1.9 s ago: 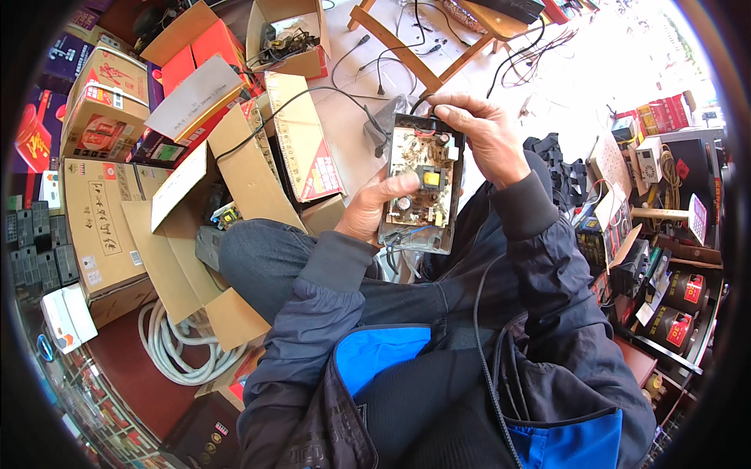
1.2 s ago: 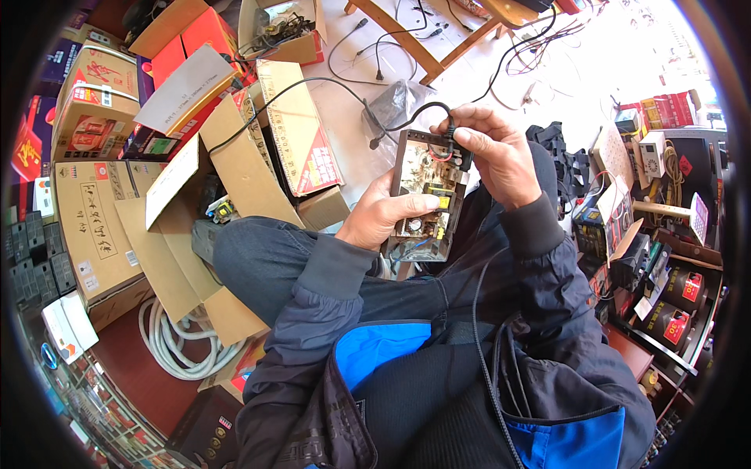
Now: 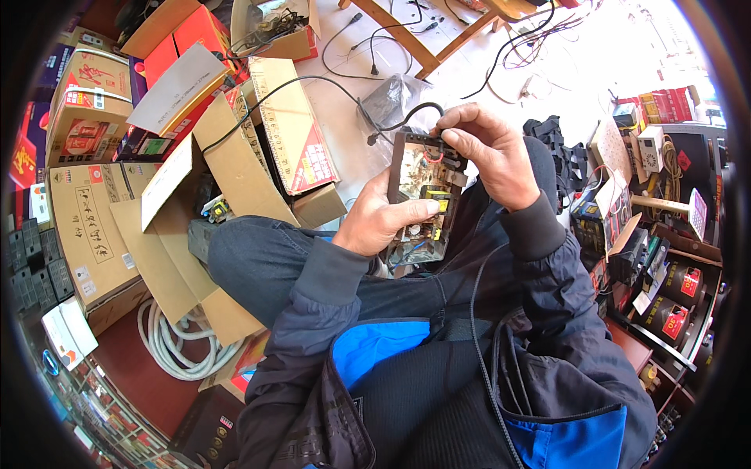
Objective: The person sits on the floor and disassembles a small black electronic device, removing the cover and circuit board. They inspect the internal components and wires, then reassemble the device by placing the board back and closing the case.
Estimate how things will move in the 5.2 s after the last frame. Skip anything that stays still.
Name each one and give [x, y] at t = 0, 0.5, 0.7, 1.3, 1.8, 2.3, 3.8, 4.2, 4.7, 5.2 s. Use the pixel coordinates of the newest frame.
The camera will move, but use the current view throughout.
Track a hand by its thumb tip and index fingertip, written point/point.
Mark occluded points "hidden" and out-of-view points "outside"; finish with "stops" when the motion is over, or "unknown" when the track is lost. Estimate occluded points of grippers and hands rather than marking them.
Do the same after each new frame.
open black electronic device with circuit board and cord: [424, 198] [421, 198] [421, 197] [421, 199] [420, 194] [419, 198] [409, 190] [409, 186] [412, 190] [417, 196]
left hand: [435, 205]/[438, 166] [428, 202]/[434, 166] [424, 201]/[431, 164] [425, 201]/[433, 166] [425, 196]/[431, 163] [420, 202]/[428, 167] [380, 172]/[415, 156] [378, 170]/[420, 152] [390, 175]/[425, 160] [400, 187]/[428, 159]
right hand: [448, 138]/[442, 126] [443, 134]/[433, 119] [457, 121]/[441, 108] [433, 137]/[420, 129] [439, 124]/[421, 121] [425, 138]/[415, 128] [413, 114]/[401, 123] [425, 106]/[406, 118] [432, 105]/[413, 113] [441, 119]/[423, 116]

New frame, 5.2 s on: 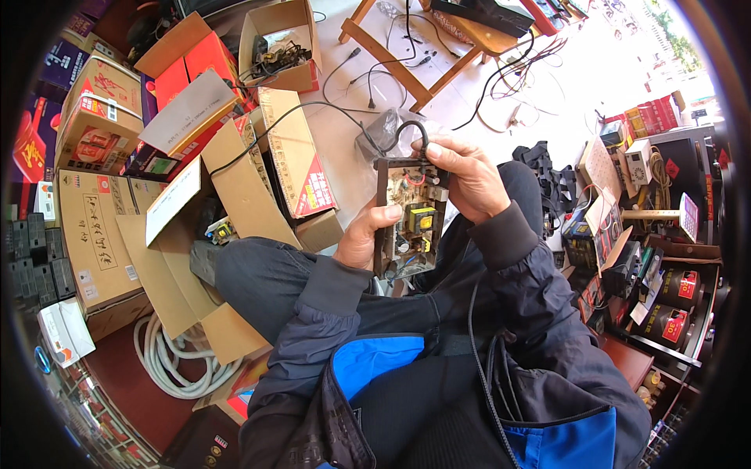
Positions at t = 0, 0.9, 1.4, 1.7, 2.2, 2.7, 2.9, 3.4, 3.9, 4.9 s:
open black electronic device with circuit board and cord: [412, 217] [409, 233] [407, 231] [406, 231] [407, 231] [413, 232] [411, 231] [411, 227] [409, 217] [408, 222]
left hand: [396, 208]/[421, 185] [404, 217]/[421, 192] [411, 212]/[424, 189] [416, 211]/[426, 192] [418, 212]/[427, 193] [425, 221]/[430, 197] [423, 221]/[429, 198] [426, 228]/[424, 191] [424, 229]/[416, 173] [422, 227]/[422, 191]
right hand: [431, 147]/[416, 145] [431, 161]/[421, 162] [424, 165]/[427, 165] [420, 166]/[425, 166] [424, 166]/[427, 167] [435, 172]/[435, 172] [433, 170]/[433, 171] [434, 174]/[433, 172] [434, 179]/[431, 173] [425, 181]/[428, 176]

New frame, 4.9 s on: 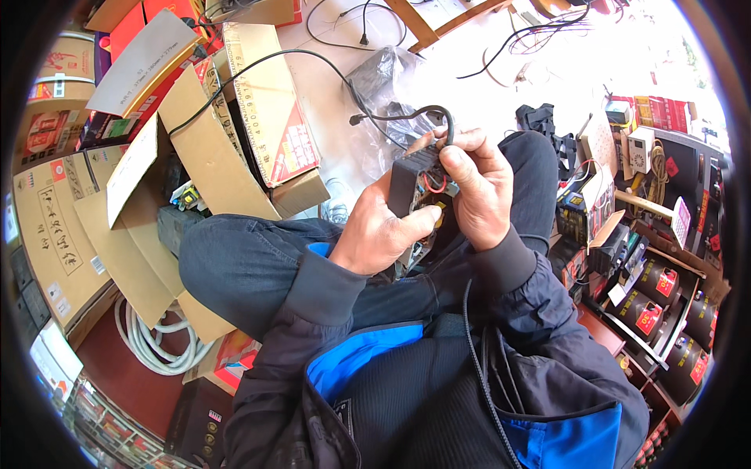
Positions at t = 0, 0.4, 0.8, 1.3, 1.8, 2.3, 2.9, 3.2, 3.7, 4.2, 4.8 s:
open black electronic device with circuit board and cord: [417, 205] [419, 212] [417, 216] [418, 217] [411, 221] [413, 201] [425, 199] stops
left hand: [434, 214]/[434, 162] [420, 194]/[435, 168] [420, 196]/[434, 169] [423, 196]/[435, 170] [385, 127]/[412, 129] [365, 119]/[392, 125] [377, 139]/[394, 132] [380, 145]/[398, 133] [381, 148]/[394, 133] [378, 147]/[393, 136] [385, 149]/[391, 142]
right hand: [445, 157]/[449, 151] [445, 135]/[431, 133] [440, 150]/[424, 134] [436, 152]/[425, 139] [409, 155]/[403, 138] [458, 160]/[437, 144] [477, 191]/[450, 183] [477, 193]/[453, 181] [479, 207]/[458, 189] [476, 193]/[453, 178] [478, 192]/[453, 178]

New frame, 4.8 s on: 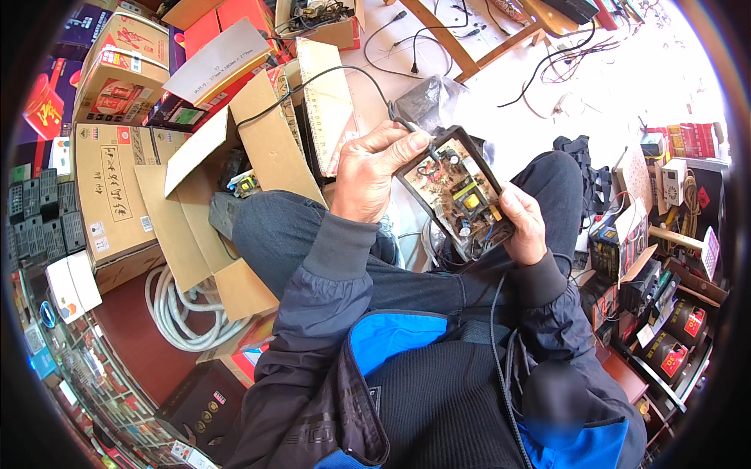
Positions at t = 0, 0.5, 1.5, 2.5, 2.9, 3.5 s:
open black electronic device with circuit board and cord: [455, 192] [455, 192] [455, 198] [465, 196] [460, 191] [442, 165]
left hand: [421, 143]/[427, 140] [421, 144]/[424, 145] [416, 140]/[413, 148] [420, 143]/[422, 139] [418, 138]/[418, 133] [378, 117]/[380, 117]
right hand: [503, 195]/[482, 184] [502, 195]/[484, 184] [499, 198]/[483, 189] [510, 189]/[490, 186] [506, 185]/[487, 179] [507, 151]/[479, 144]

